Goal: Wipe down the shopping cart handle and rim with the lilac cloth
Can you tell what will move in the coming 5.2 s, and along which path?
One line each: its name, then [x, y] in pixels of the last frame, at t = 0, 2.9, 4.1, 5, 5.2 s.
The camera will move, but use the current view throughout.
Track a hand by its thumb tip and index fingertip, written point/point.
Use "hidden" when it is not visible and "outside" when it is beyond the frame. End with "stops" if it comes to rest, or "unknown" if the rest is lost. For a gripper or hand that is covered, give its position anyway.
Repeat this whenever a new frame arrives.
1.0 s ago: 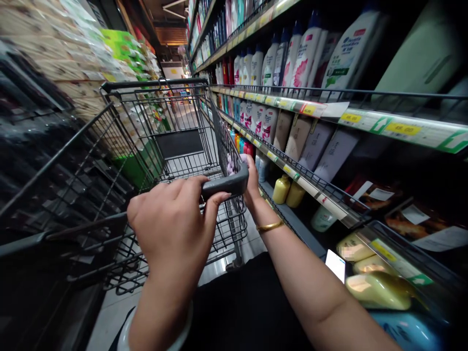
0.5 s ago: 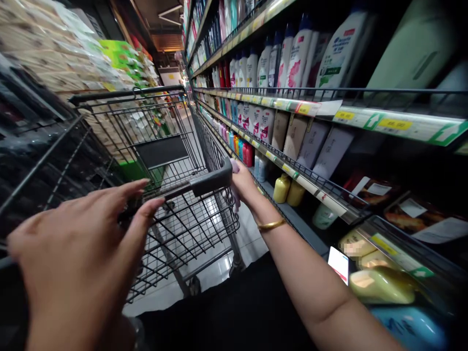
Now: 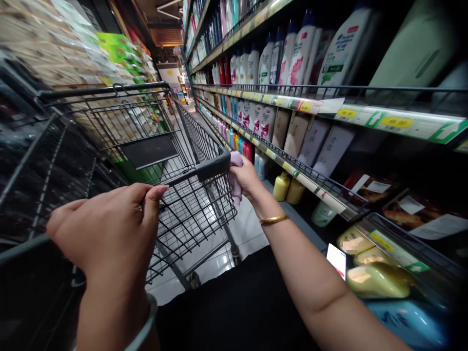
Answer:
dark wire shopping cart: [150, 175] hidden [149, 167] [171, 164] [174, 163]
lilac cloth: [235, 173] [214, 164] [234, 155] [236, 153] [244, 154]
right hand: [228, 170]/[225, 159] [216, 167]/[212, 152] [233, 160]/[228, 148] [235, 158]/[232, 148] [242, 157]/[240, 146]

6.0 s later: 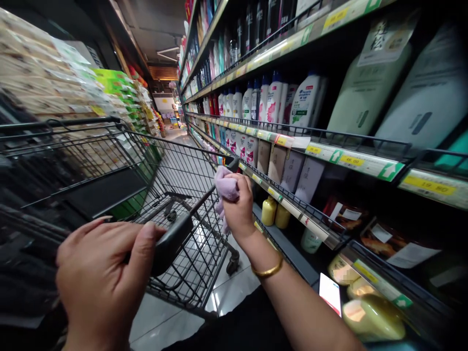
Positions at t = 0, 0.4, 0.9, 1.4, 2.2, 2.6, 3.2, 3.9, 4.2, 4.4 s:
dark wire shopping cart: [137, 205] [128, 204] [149, 201] [151, 198] [151, 199] [150, 197] [143, 195] [156, 195] stops
lilac cloth: [225, 190] [229, 187] [224, 188] [225, 185] [237, 189] [235, 187] [233, 183] [216, 191] [227, 183] [226, 183]
right hand: [225, 191]/[222, 182] [228, 191]/[225, 181] [227, 192]/[225, 181] [229, 190]/[226, 181] [237, 192]/[237, 181] unknown

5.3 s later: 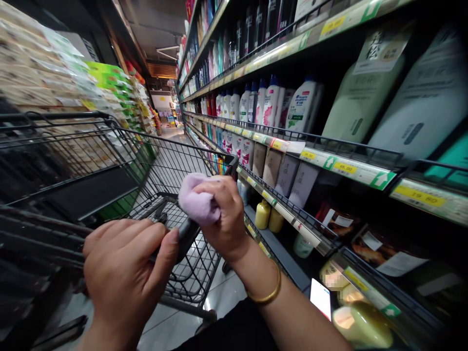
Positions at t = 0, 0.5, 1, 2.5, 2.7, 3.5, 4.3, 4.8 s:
dark wire shopping cart: [137, 200] [142, 201] [146, 204] hidden hidden [170, 202] [146, 206] [132, 215]
lilac cloth: [197, 199] [207, 193] [226, 192] [236, 193] [239, 205] [243, 194] [247, 182] [248, 188]
left hand: [175, 230]/[158, 262] [162, 233]/[153, 267] [166, 230]/[156, 262] unknown
right hand: [201, 203]/[198, 193] [212, 196]/[210, 188] [224, 194]/[223, 184] [234, 195]/[236, 184] [238, 200]/[239, 191] [241, 196]/[244, 185] [240, 187]/[244, 174] [242, 190]/[246, 184]

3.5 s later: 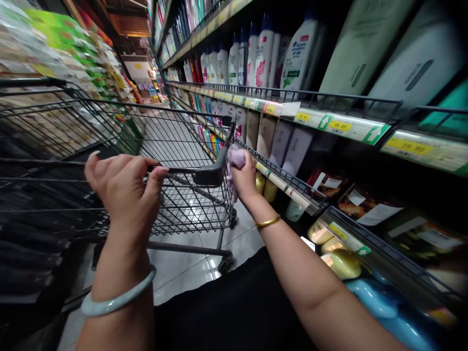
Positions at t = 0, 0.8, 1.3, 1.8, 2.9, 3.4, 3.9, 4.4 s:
dark wire shopping cart: [154, 168] [129, 175] [117, 185] [135, 179] [83, 199] [81, 205] [76, 201] [90, 205]
lilac cloth: [235, 163] [236, 145] [239, 156] [246, 140] [224, 149] [238, 142] [247, 136] [235, 139]
left hand: [166, 165]/[163, 173] [109, 170]/[108, 155] [112, 159]/[111, 165] [135, 154]/[132, 161] [177, 158]/[163, 168] [183, 159]/[175, 169] [187, 158]/[180, 168] [205, 153]/[180, 174]
right hand: [232, 164]/[235, 154] [229, 151]/[232, 136] [233, 158]/[237, 152] [245, 145]/[249, 130] [225, 152]/[221, 142] [241, 143]/[240, 135] [251, 140]/[251, 130] [236, 142]/[236, 133]

